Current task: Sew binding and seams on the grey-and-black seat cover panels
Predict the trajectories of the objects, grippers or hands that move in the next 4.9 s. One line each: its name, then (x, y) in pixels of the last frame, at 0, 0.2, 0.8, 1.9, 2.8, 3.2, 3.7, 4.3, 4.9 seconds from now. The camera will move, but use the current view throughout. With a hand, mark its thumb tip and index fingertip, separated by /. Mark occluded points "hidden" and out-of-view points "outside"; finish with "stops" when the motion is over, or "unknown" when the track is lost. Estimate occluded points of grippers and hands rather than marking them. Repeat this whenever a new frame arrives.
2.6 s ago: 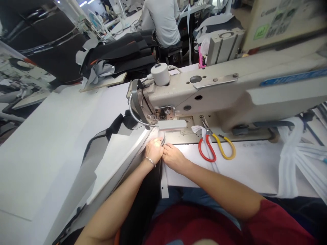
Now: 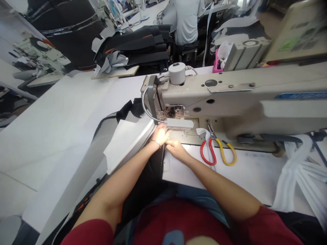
grey-and-black seat cover: (119, 160) (117, 166) (123, 165) (125, 163) (113, 158) (117, 154) (117, 162) (125, 158) (127, 155)
right hand: (167, 146)/(165, 151) (160, 157)/(160, 161) (159, 163)/(156, 163) (165, 165)/(165, 170) (167, 147)/(163, 146) (147, 142)/(150, 128) unknown

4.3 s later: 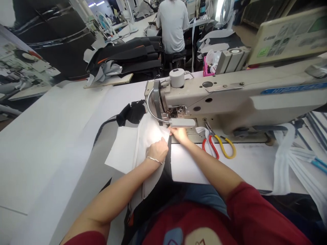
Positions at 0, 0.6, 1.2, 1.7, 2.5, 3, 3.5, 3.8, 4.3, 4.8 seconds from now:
grey-and-black seat cover: (129, 163) (131, 160) (130, 155) (131, 153) (132, 158) (132, 159) (135, 161) (134, 161) (134, 163) (138, 162)
left hand: (162, 144)/(163, 138) (164, 145)/(164, 142) (166, 142)/(166, 142) (166, 143)/(165, 145) (162, 143)/(165, 143) (161, 144)/(168, 141) (169, 146)/(169, 145) (170, 148)/(169, 145) (170, 150)/(168, 146) (168, 152)/(167, 146)
right hand: (170, 128)/(170, 131) (169, 127)/(170, 131) (169, 130)/(168, 131) (170, 135)/(168, 134) (171, 154)/(170, 157) (169, 157)/(168, 159) (173, 157)/(170, 159) (174, 158)/(173, 163) (173, 178)/(174, 178) (170, 187)/(177, 180)

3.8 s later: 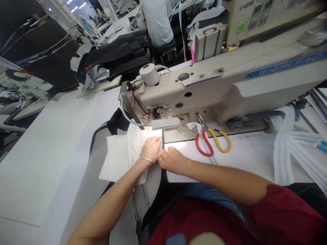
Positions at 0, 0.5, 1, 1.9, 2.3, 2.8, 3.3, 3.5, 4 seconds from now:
grey-and-black seat cover: (125, 167) (126, 169) (126, 169) (125, 166) (126, 160) (121, 164) (124, 167) stops
left hand: (163, 148)/(162, 145) (163, 151)/(161, 146) (162, 153)/(160, 146) (157, 146)/(161, 141) (159, 137)/(162, 136) (153, 146)/(154, 149) (157, 155)/(157, 160) (157, 163)/(159, 157) (155, 155)/(159, 154)
right hand: (166, 159)/(167, 164) (166, 180)/(166, 181) (160, 192)/(168, 183) (166, 171)/(166, 170) (164, 157)/(165, 158) (155, 169)/(160, 172) (159, 167)/(164, 170) (160, 166)/(164, 170) (162, 165)/(161, 166)

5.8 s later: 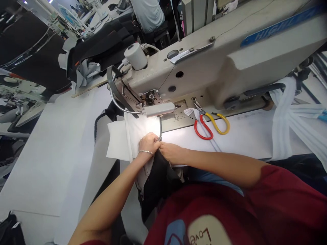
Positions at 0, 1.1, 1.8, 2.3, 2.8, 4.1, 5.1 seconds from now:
grey-and-black seat cover: (126, 158) (122, 159) (124, 155) (125, 148) (124, 146) (116, 145) (115, 139)
left hand: (156, 141)/(155, 144) (157, 141)/(157, 144) (158, 138)/(158, 142) (158, 126)/(158, 130) (158, 120)/(158, 124) unknown
right hand: (161, 157)/(162, 158) (165, 153)/(167, 154) (165, 155)/(163, 149) (162, 142)/(161, 137) (161, 133)/(159, 127) (161, 130)/(160, 132) (158, 129)/(158, 130)

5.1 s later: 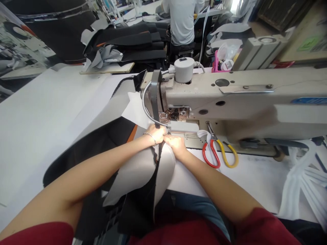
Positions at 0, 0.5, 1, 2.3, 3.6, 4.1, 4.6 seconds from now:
grey-and-black seat cover: (117, 137) (115, 142) (109, 141) (113, 139) (116, 140) (114, 143) (113, 144)
left hand: (161, 135)/(163, 137) (157, 139)/(162, 132) (159, 130)/(159, 131) (165, 136)/(164, 135) (163, 134)/(164, 134) (161, 131)/(161, 132) (161, 132)/(164, 125)
right hand: (164, 142)/(163, 142) (166, 142)/(163, 140) (162, 134)/(165, 136) (157, 145)/(158, 138) (162, 141)/(161, 135) (167, 138)/(166, 137) (167, 131)/(167, 132)

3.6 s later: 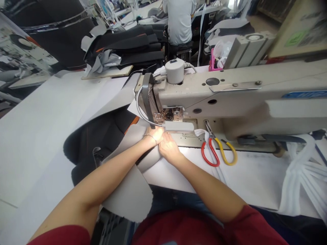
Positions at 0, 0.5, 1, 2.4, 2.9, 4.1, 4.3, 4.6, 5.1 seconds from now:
left hand: (161, 134)/(162, 134) (159, 131)/(159, 132) (159, 133)/(162, 125) (166, 132)/(163, 132) (165, 137)/(164, 135) (165, 131)/(164, 133) (166, 132)/(165, 132) (164, 140)/(167, 133) (161, 141)/(167, 135)
right hand: (161, 141)/(160, 135) (166, 138)/(164, 137) (165, 131)/(165, 132) (160, 151)/(159, 149) (162, 150)/(160, 149) (162, 146)/(161, 144) (162, 143)/(161, 143) (164, 154)/(165, 154) (163, 155)/(165, 155)

